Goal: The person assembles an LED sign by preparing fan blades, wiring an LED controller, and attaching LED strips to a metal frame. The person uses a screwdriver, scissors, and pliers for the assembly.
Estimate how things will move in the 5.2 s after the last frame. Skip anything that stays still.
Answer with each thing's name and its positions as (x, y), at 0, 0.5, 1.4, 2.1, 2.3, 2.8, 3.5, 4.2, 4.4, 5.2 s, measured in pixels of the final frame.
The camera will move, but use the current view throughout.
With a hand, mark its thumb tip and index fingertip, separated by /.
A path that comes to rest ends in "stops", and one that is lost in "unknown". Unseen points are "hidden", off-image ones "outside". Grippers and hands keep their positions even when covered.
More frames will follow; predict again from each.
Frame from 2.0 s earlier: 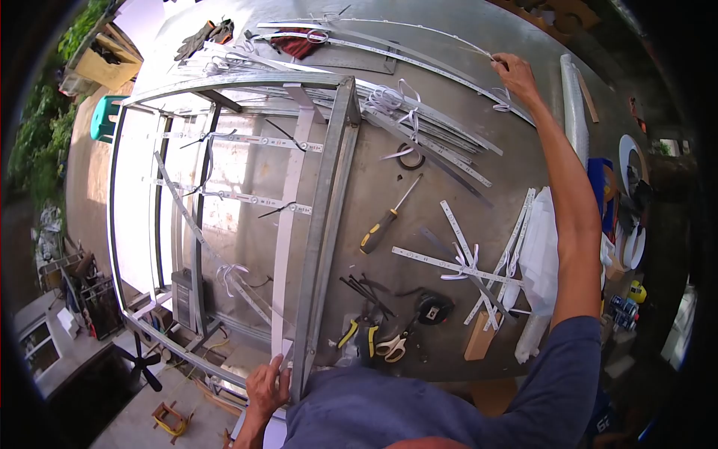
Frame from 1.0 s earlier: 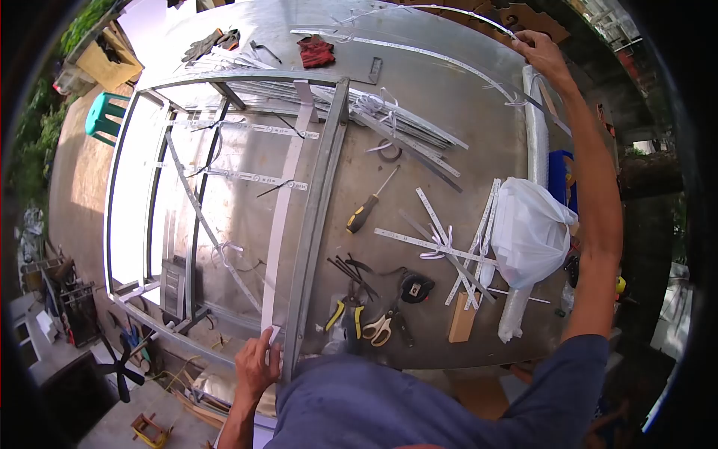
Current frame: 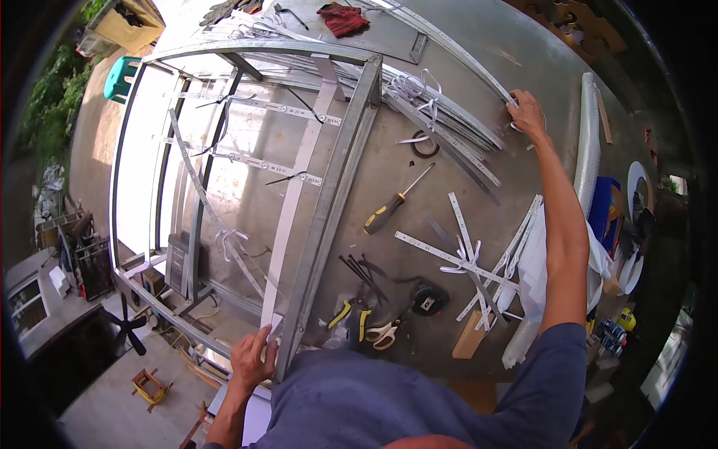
white LED strip with wires: (449, 43) (456, 3) hidden (429, 413) (428, 398) (420, 387) (418, 380) (370, 314) (355, 310) (321, 324)
white LED strip with wires: (444, 46) (455, 8) hidden outside outside (394, 443) (392, 427) (394, 312) (385, 294) (424, 303)
left hand: (272, 344)/(268, 328) (272, 345)/(267, 330) (366, 403)/(427, 361) (459, 384)/(456, 366) (453, 367)/(449, 352) (445, 354)/(441, 338) (433, 361)/(432, 343) (341, 326)/(348, 300) (292, 310)/(322, 289) (271, 301)/(274, 288)
right hand: (509, 104)/(512, 95) (538, 57)/(538, 49) unknown

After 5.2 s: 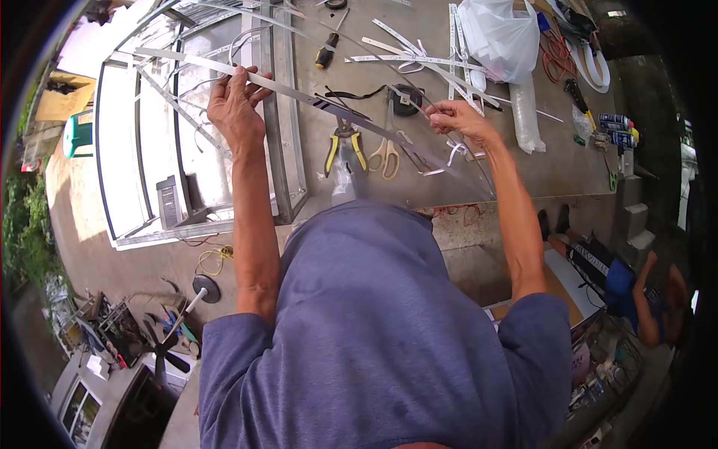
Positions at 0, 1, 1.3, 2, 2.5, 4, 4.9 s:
white LED strip with wires: (294, 94) (261, 116) (255, 109) (248, 109) (245, 109) (257, 122) (299, 138)
white LED strip with wires: (387, 67) (319, 83) stops
cream-handled scissors: (386, 149) (385, 150) (385, 158) (313, 108) (280, 89) (327, 89) (449, 218)
left hand: (238, 70)/(241, 70) (247, 103)/(244, 99) (247, 101)/(244, 97) (244, 105)/(243, 102) (246, 104)/(244, 100) (235, 108)/(233, 105) (245, 104)/(245, 105)
right hand: (433, 117)/(430, 116) (387, 154)/(398, 152) (400, 169)/(403, 165) (321, 113)/(320, 128) (284, 95)/(288, 110) (322, 106)/(322, 102) (451, 230)/(454, 225)

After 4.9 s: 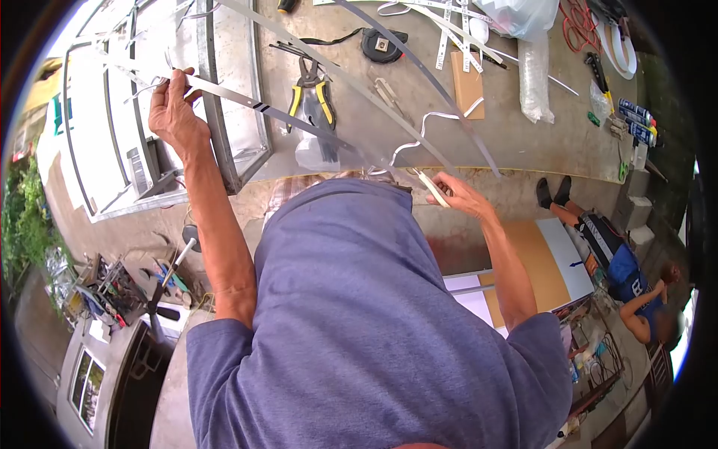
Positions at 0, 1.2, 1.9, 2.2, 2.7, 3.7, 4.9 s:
white LED strip with wires: (241, 100) (174, 94) (204, 80) (168, 91) (130, 126) (155, 147) (174, 152)
cream-handled scissors: (427, 184) (446, 114) stops
left hand: (176, 74)/(178, 74) (138, 88)/(142, 82) (128, 96)/(134, 86) (82, 137)/(86, 117) (77, 161)/(85, 141) (91, 175)/(96, 160) (122, 174)/(124, 169)
right hand: (427, 199)/(434, 191) (455, 123)/(460, 119) (358, 174)/(346, 160) (329, 190)/(319, 179) (175, 168)/(151, 151) (133, 176)/(119, 168) (259, 134)/(271, 120)

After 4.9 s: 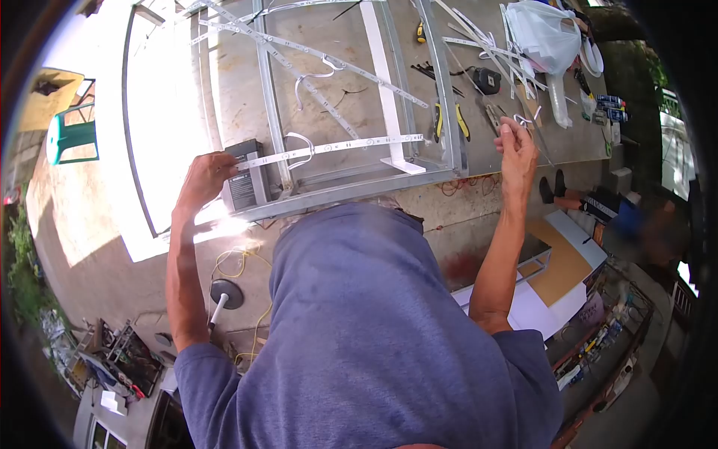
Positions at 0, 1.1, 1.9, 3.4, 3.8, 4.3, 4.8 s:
white LED strip with curled wire: (325, 58) (314, 44) (300, 56) (286, 49) (286, 48) stops
white LED strip with curled wire: (297, 74) (297, 74) (282, 94) (270, 87) (275, 90) (286, 91) (276, 94)
left hand: (234, 169)/(235, 164) (249, 36)/(248, 46) (218, 98)/(226, 100) (203, 86)/(211, 79) (194, 90)/(204, 80) (209, 105)/(218, 100) (200, 109)/(210, 102)
right hand: (505, 125)/(501, 119) (421, 83)/(416, 85) (412, 63)/(411, 67) (400, 42)/(395, 42) (386, 36)/(383, 38) (452, 26)/(448, 26) (334, 94)/(330, 82)

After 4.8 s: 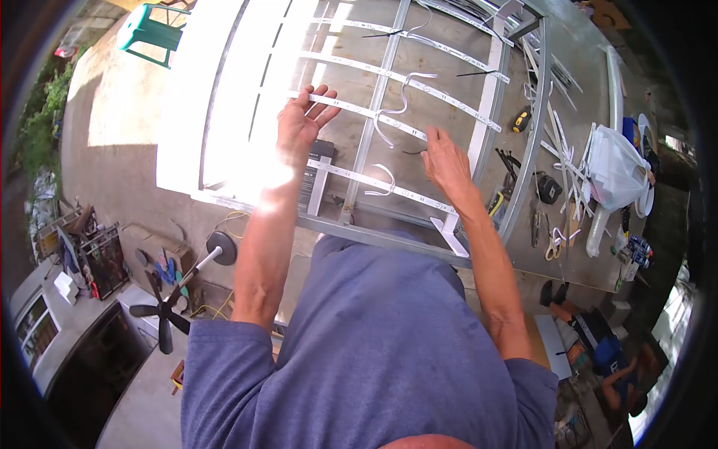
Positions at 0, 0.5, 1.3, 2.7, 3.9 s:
white LED strip with curled wire: (376, 116) (373, 117) (385, 120) (395, 113) (395, 113)
left hand: (302, 92)/(312, 89) (281, 93)/(290, 88) (316, 99)/(323, 98) (311, 130)/(311, 124) (215, 180)/(215, 174)
right hand: (428, 150)/(431, 137) (425, 146)/(424, 127) (459, 113)/(466, 102) (517, 181)/(512, 174) (390, 180)/(389, 169)

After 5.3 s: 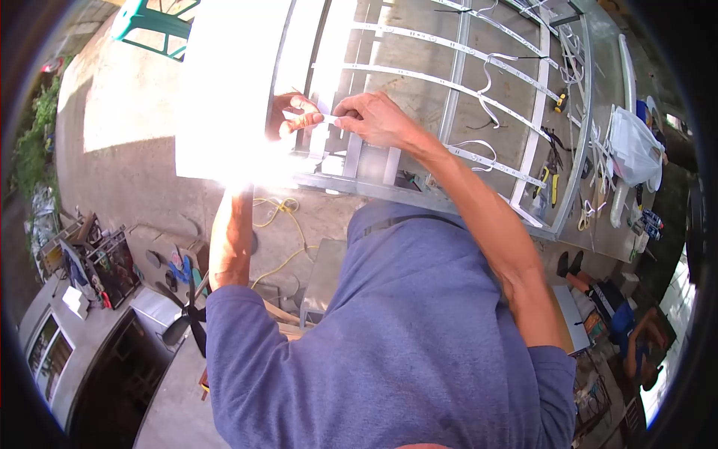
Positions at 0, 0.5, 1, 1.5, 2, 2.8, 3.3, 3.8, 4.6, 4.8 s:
white LED strip with wires: (449, 149) (443, 153) (408, 143) (448, 158) (493, 136) (490, 151) (461, 162) (454, 138) (474, 138) (474, 135)
cream-handled scissors: (586, 216) (586, 216) (586, 216) (586, 216) (586, 216) (583, 218) (565, 231) (537, 258) (512, 272) (514, 270)
left hand: (248, 152)/(247, 142) (217, 122)/(211, 110) (393, 149)/(397, 121) (456, 172)/(447, 166) (565, 162)/(548, 153) (451, 199)/(437, 203) (462, 214)/(449, 215) (375, 144)/(361, 144) (507, 172)/(503, 167) (497, 162)/(491, 157)
right hand: (343, 122)/(342, 116) (361, 132)/(359, 130) (430, 155)/(426, 153) (571, 185)/(571, 171) (584, 218)/(585, 216) (581, 231)/(587, 225) (564, 238)/(562, 237) (532, 269)/(530, 261) (507, 281)/(506, 276) (509, 280)/(508, 276)

